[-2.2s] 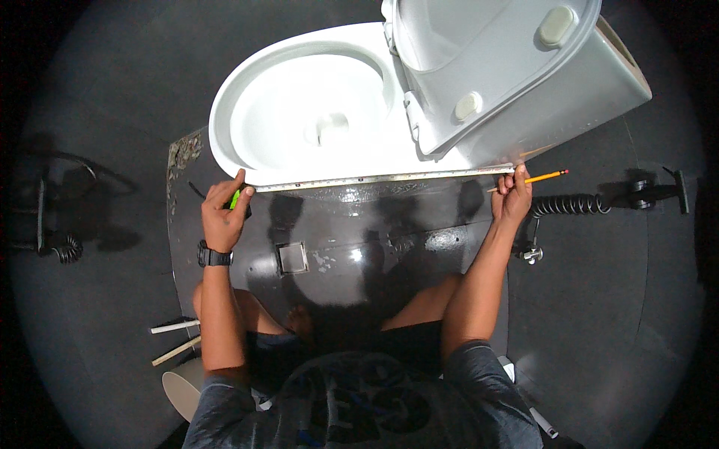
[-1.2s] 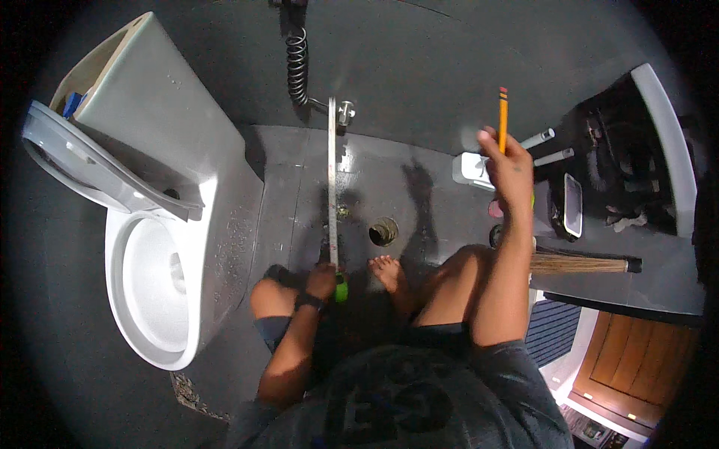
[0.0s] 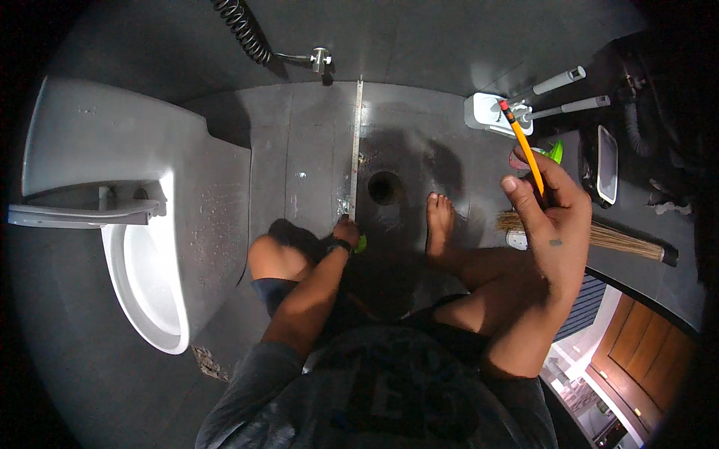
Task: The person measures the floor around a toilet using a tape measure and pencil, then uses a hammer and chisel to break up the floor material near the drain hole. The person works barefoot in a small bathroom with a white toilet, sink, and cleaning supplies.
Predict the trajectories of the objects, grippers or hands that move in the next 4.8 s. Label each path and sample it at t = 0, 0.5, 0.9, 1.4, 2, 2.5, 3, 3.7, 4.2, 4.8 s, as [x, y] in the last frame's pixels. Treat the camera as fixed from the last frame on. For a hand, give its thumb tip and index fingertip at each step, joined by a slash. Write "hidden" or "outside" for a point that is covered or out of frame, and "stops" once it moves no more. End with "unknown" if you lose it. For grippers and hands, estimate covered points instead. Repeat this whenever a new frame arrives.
green tape measure: [358, 242] [358, 241] [356, 242] [355, 243] [359, 241] [358, 240] [355, 230] [355, 219] [352, 238] [358, 240]
yellow pencil: [526, 150] [514, 156] [512, 150] [517, 146] [507, 154] [500, 155] [487, 160] [486, 164] [486, 161] [490, 154]
left hand: [353, 229]/[352, 226] [352, 225]/[352, 223] [352, 226]/[349, 225] [347, 221]/[348, 224] [351, 224]/[348, 222] [352, 216]/[349, 215] [349, 205]/[346, 208] [347, 193]/[348, 197] [343, 217]/[341, 217] [348, 220]/[342, 219]
right hand: [506, 181]/[518, 156] [498, 194]/[509, 166] [497, 195]/[506, 161] [500, 187]/[513, 147] [493, 195]/[518, 155] [482, 201]/[501, 163] [481, 205]/[491, 164] [482, 210]/[491, 169] [475, 194]/[487, 155] [480, 198]/[484, 159]

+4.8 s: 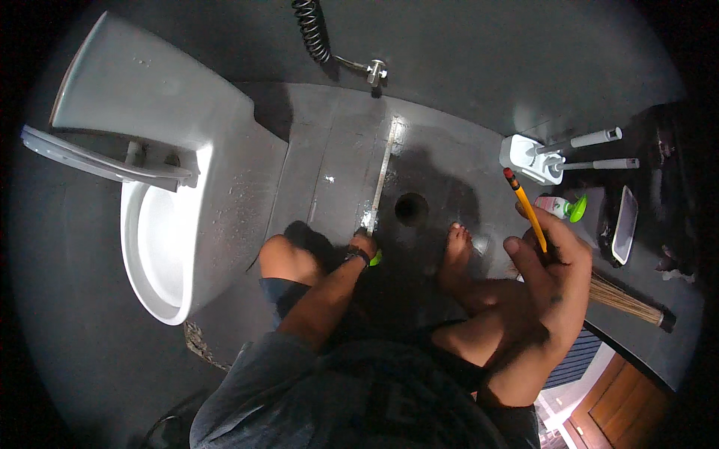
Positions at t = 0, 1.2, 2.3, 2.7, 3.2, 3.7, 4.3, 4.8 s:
yellow pencil: [528, 210] [508, 209] [509, 206] [505, 211] stops
right hand: [511, 249]/[522, 214] [497, 248]/[508, 212] [495, 255]/[521, 219] [489, 256]/[514, 219] [498, 249]/[518, 216] [501, 249]/[517, 213] [500, 248]/[517, 211] [495, 250]/[514, 214]

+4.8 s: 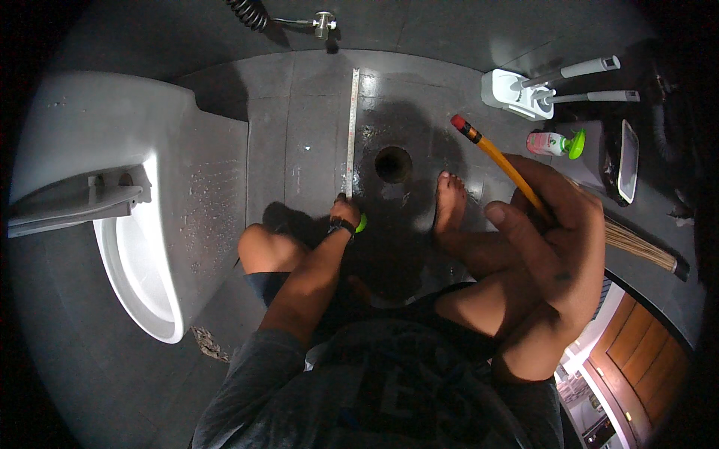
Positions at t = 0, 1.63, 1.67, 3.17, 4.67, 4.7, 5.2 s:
green tape measure: [361, 221] [359, 227] [359, 227] [359, 227] [421, 216] [423, 214] [499, 208]
yellow pencil: [506, 165] [503, 174] [503, 174] [500, 162] [472, 227] [464, 225] [540, 190]
left hand: [350, 199]/[345, 197] [348, 204]/[344, 203] [348, 204]/[344, 203] [348, 207]/[344, 204] [426, 181]/[442, 176] [427, 180]/[446, 172] [460, 152]/[505, 135]
right hand: [496, 214]/[516, 163] [480, 226]/[493, 175] [479, 226]/[492, 176] [496, 207]/[511, 163] [461, 258]/[473, 222] [447, 261]/[460, 221] [482, 257]/[541, 183]

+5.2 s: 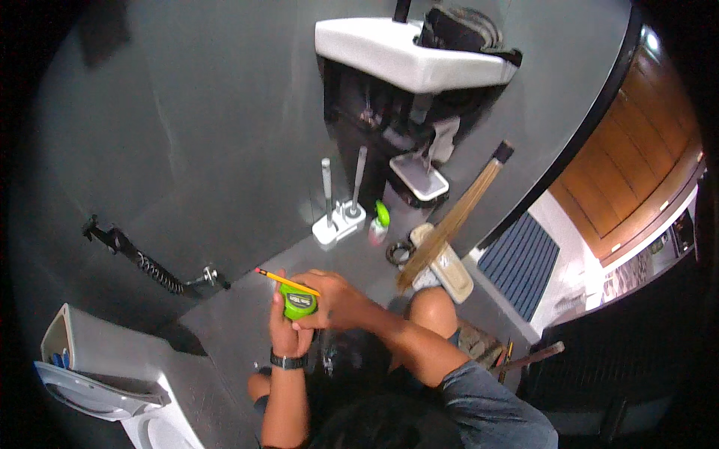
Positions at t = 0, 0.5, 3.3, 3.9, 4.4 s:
green tape measure: [298, 302] outside hidden hidden hidden
yellow pencil: [289, 283] outside [625, 29] hidden hidden
left hand: [268, 297]/[288, 273] [274, 316]/[283, 308] unknown
right hand: [295, 323]/[288, 280] [386, 6]/outside unknown

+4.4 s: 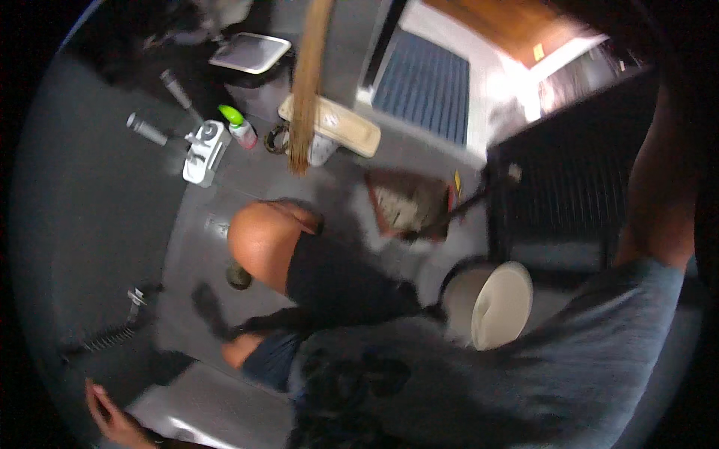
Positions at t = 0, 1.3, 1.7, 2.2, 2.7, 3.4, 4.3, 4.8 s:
wooden-handled hammer: hidden hidden [476, 360] [476, 360] [479, 347] outside [241, 216] [268, 221]
white-handled chisel: hidden hidden [465, 375] [465, 375] [469, 359] hidden [177, 295] [199, 249]
left hand: [93, 388]/[85, 379] [243, 358]/[244, 354] [310, 362]/[315, 361] [427, 327]/[432, 338] [483, 328]/[478, 339] [370, 433]/[371, 436] [190, 282]/[198, 284] [207, 253]/[207, 255]
right hand: outside [224, 214]/[209, 189] [219, 433]/[213, 445] outside outside outside [239, 200]/[250, 200] [303, 217]/[308, 207]

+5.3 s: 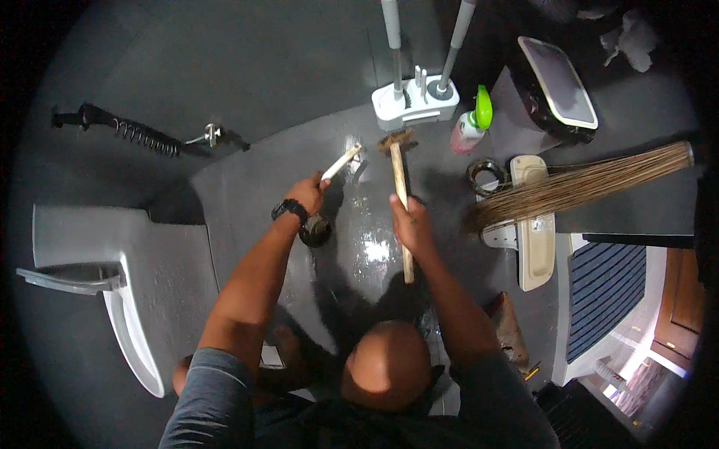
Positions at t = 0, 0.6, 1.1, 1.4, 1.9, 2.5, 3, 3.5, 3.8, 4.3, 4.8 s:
wooden-handled hammer: [402, 204] [381, 201] [377, 201] [382, 199] [373, 199] [362, 180] [367, 195] [360, 197] [356, 205] [366, 210] [367, 214]
white-handled chisel: [330, 172] [328, 162] [327, 161] [318, 156] [315, 162] [317, 156] [313, 161] [315, 162] [316, 167] [308, 182] [306, 180]
left hand: [327, 180]/[321, 177] [331, 165]/[326, 166] [332, 163]/[325, 163] [321, 157]/[315, 159] [320, 166]/[316, 169] [325, 156]/[317, 161] [320, 162]/[313, 167] [322, 165]/[315, 164] [320, 172]/[315, 165] [307, 187]/[311, 177] [306, 186]/[308, 175]
right hand: [392, 198]/[394, 216] [387, 191]/[396, 206] [384, 190]/[392, 205] [389, 184]/[391, 201] [383, 190]/[387, 206] [367, 164]/[380, 179] [379, 183]/[389, 199] [370, 187]/[382, 201] [369, 195]/[378, 207] [385, 212]/[395, 219] [386, 222]/[406, 221]

